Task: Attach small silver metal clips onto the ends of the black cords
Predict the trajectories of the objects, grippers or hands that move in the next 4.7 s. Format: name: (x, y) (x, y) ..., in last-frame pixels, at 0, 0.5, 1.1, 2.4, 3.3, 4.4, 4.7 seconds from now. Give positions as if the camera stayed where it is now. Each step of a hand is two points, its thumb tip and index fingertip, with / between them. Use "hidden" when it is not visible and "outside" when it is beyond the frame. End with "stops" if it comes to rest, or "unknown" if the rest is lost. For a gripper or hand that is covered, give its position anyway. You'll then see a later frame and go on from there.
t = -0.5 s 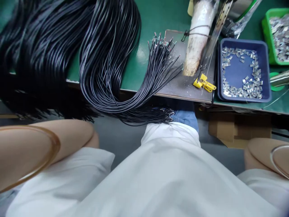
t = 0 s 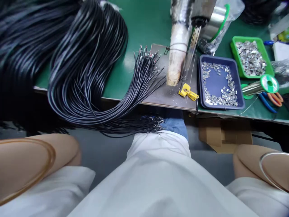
black cord: hidden hidden (138, 67) (177, 105) (172, 102) (170, 98) (171, 96)
small silver metal clip: hidden hidden hidden (202, 91) (181, 101) (181, 97) (182, 96)

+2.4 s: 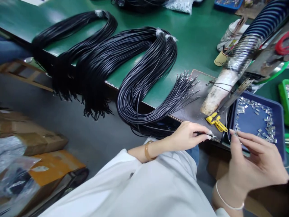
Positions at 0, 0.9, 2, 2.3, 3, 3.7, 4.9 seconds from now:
black cord: (202, 133) (199, 130) (199, 125) stops
small silver metal clip: (235, 133) (209, 132) (210, 128) (210, 128) (211, 123) stops
left hand: (213, 138)/(212, 138) (209, 135)/(206, 136) (209, 129)/(208, 131) (209, 128)/(209, 129) (211, 124)/(209, 125) (210, 124)/(209, 125) (211, 127)/(210, 128)
right hand: (228, 137)/(236, 138) (211, 135)/(210, 134) (217, 135)/(220, 135) (210, 134)/(213, 135) (211, 132)/(213, 132) stops

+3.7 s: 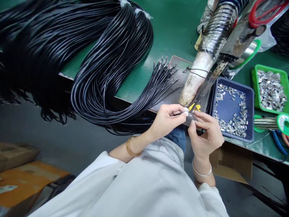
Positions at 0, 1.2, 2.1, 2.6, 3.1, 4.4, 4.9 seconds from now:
black cord: (179, 113) (179, 115) (180, 117) (180, 123) (179, 119) (177, 137) hidden
small silver metal clip: (191, 113) (191, 115) (191, 119) (192, 118) (192, 117) (184, 138) hidden
thin silver metal rod: hidden hidden hidden hidden hidden (233, 111) (228, 91)
left hand: (189, 115)/(189, 116) (190, 117)/(189, 118) (189, 121)/(190, 121) (186, 124)/(190, 121) (188, 119)/(189, 120) (180, 141)/(181, 142) (168, 96)/(170, 96)
right hand: (190, 122)/(193, 123) (191, 122)/(193, 124) (199, 123)/(201, 123) (190, 123)/(191, 123) (203, 124)/(209, 120) (235, 129)/(247, 124) (219, 109)/(220, 109)

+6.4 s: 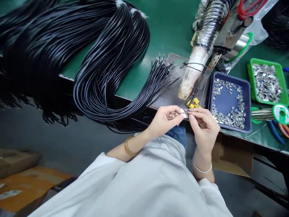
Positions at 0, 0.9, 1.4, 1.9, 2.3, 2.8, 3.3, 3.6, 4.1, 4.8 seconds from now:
black cord: (178, 113) (178, 113) (177, 109) (177, 108) (178, 106) (177, 108) (177, 109) (178, 110) (178, 115) (177, 112)
left hand: (188, 118)/(185, 117) (187, 115)/(185, 117) (186, 111)/(185, 115) (187, 109)/(187, 110) (188, 108)/(189, 108) (187, 109)/(187, 109) (188, 110)/(187, 110) (187, 111)/(187, 112) (186, 117)/(187, 119) (186, 113)/(187, 115)
right hand: (190, 116)/(189, 114) (198, 117)/(197, 114) (191, 118)/(193, 119) (190, 116)/(192, 116) (190, 115)/(192, 115) (190, 115)/(192, 116) (191, 113)/(191, 112) (189, 117)/(191, 118) (189, 117)/(187, 114) (194, 115)/(197, 115)

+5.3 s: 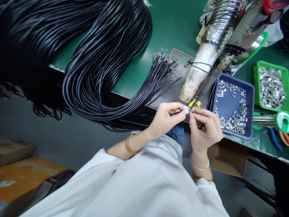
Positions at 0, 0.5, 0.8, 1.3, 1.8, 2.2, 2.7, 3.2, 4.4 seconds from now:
black cord: (177, 80) (177, 80) (177, 80) (177, 80) (170, 102) (179, 121) (179, 115) (180, 119) (179, 112)
left hand: (188, 113)/(189, 113) (189, 114)/(189, 116) (185, 117)/(187, 113) (179, 137)/(181, 136) (174, 104)/(176, 102) (190, 127)/(190, 127) (189, 120)/(186, 119) (189, 120)/(188, 121) (190, 116)/(188, 118)
right hand: (191, 115)/(192, 115) (190, 118)/(193, 121) (192, 118)/(194, 121) (249, 128)/(261, 125) (229, 109)/(236, 112) (233, 110)/(237, 111) (192, 118)/(191, 117) (191, 120)/(191, 118) (191, 121)/(193, 123)

